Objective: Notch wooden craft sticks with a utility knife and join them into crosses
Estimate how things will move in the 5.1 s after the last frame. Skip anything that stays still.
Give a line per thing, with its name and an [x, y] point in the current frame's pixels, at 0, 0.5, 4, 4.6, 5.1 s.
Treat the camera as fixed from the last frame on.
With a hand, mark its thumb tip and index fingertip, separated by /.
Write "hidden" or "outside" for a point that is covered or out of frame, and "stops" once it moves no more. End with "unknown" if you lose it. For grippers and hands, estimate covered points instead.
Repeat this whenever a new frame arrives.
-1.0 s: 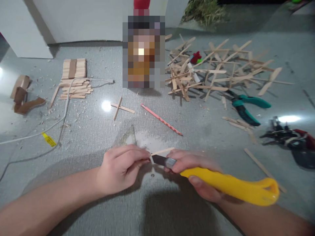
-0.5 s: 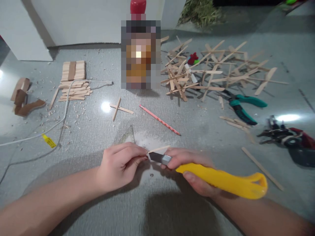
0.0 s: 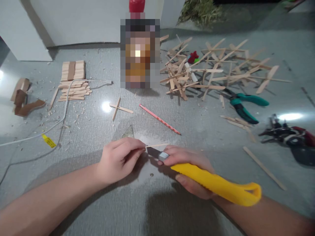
yellow utility knife: [209, 180] [210, 188] hidden [223, 163] [220, 161]
wooden craft stick: [153, 146] [153, 147] [159, 159] stops
left hand: [139, 149]/[144, 149] [143, 150]/[146, 150] [138, 138]/[140, 134] [119, 76]/[121, 68] [126, 75]/[123, 68]
right hand: [178, 178]/[165, 167] [170, 179]/[173, 164] unknown

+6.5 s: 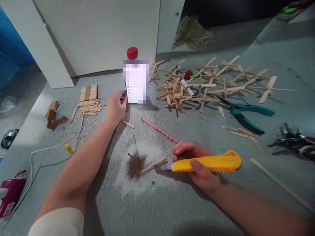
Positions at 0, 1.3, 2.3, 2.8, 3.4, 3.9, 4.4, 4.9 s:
yellow utility knife: [204, 164] hidden [196, 182] [193, 195] [185, 200] [185, 200] [185, 204] [181, 219]
wooden craft stick: [154, 165] [156, 156] [152, 154] [151, 153] [151, 153] [151, 152] [151, 151] [153, 156]
left hand: [126, 97]/[128, 93] [152, 161]/[150, 154] [145, 152]/[149, 155] [147, 152]/[149, 154] [144, 152]/[147, 156] [145, 152]/[147, 156] [146, 152]/[146, 155] [145, 155]/[147, 159]

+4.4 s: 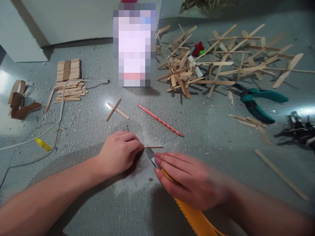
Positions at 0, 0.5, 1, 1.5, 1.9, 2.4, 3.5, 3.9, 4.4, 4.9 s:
yellow utility knife: [191, 212] [183, 225] [158, 191] [205, 219] [212, 201] [218, 194] [221, 188] [210, 179] [199, 193] [190, 194]
wooden craft stick: [149, 147] [151, 153] [147, 142] [144, 133] [146, 139] [142, 141] [149, 150] stops
left hand: [141, 147]/[141, 150] [140, 150]/[142, 154] [133, 143]/[138, 145] [136, 144]/[148, 133] [140, 150]/[150, 135] [142, 148]/[145, 135] [142, 144]/[143, 148] [142, 145]/[144, 150] [144, 146]/[143, 148] [144, 146]/[143, 149]
right hand: [163, 175]/[154, 172] [161, 192]/[155, 184] [161, 202]/[155, 200] [176, 188]/[169, 190] [181, 175]/[171, 176] [178, 167]/[173, 168] [169, 160]/[165, 161] [165, 158]/[159, 159] [164, 163]/[155, 164] [164, 166]/[153, 166]

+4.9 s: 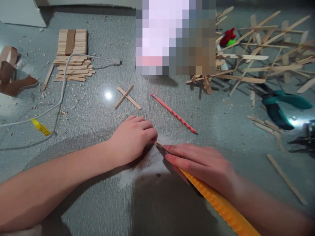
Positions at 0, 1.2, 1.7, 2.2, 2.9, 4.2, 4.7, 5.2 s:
yellow utility knife: [209, 195] [185, 211] [188, 212] [185, 214] [210, 222] [263, 195] [252, 175] [243, 170]
wooden craft stick: [157, 144] [163, 143] [163, 143] [162, 143] [165, 133] [161, 136] [161, 138] [161, 142]
left hand: [154, 139]/[151, 142] [151, 147]/[151, 146] [151, 147]/[152, 146] [152, 144]/[152, 146] [153, 136]/[153, 138] [154, 146]/[154, 145] [154, 149]/[153, 147] [156, 149]/[168, 132]
right hand: [178, 163]/[164, 161] [167, 169]/[162, 167] [170, 172]/[163, 168] [166, 173]/[161, 166] [173, 181]/[173, 178] [215, 171]/[202, 158] [197, 152]/[189, 148] [185, 150]/[183, 150]

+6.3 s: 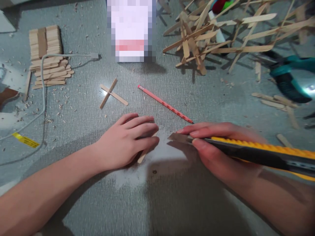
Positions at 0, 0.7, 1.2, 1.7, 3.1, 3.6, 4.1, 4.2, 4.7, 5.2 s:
yellow utility knife: [246, 150] [230, 174] [224, 178] hidden hidden hidden hidden [250, 174] [229, 166] [207, 164]
wooden craft stick: [144, 155] [153, 149] [153, 148] [153, 150] [173, 175] [172, 182] [152, 133] [152, 135] [148, 143] [147, 145]
left hand: [148, 144]/[157, 141] [148, 145]/[148, 148] [146, 142]/[147, 148] [148, 145]/[147, 149] [145, 172]/[145, 180] [146, 184]/[145, 185] [145, 147]/[145, 144] [147, 149]/[146, 146] [147, 150]/[163, 130] [150, 154]/[163, 130]
right hand: [190, 142]/[189, 140] [174, 156]/[168, 158] [171, 158]/[162, 158] unknown

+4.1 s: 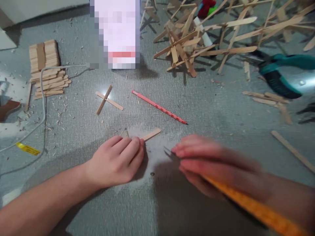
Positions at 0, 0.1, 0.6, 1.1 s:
yellow utility knife: hidden [236, 173] [218, 166] [197, 165]
wooden craft stick: [148, 136] [148, 138] [145, 146] [144, 148]
left hand: [141, 150]/[142, 147] [144, 152]/[143, 150] [144, 153]/[158, 133] [147, 157]/[159, 133]

